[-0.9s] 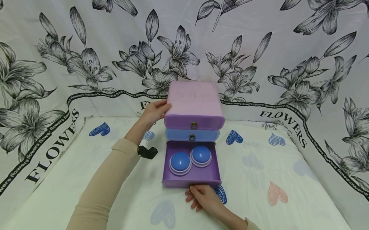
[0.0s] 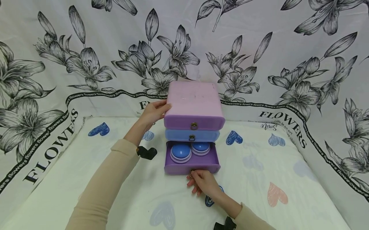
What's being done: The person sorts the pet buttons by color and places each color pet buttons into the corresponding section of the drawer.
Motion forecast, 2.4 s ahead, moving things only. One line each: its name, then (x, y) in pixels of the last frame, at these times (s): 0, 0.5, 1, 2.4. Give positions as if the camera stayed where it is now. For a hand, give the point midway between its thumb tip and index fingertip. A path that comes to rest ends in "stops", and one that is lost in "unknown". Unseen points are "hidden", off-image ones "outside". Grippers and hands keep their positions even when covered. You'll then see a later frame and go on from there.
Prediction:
dark purple plastic drawer: (192, 162) (190, 156) (190, 150) (190, 145)
right hand: (185, 177) (183, 166) (183, 157) (183, 152)

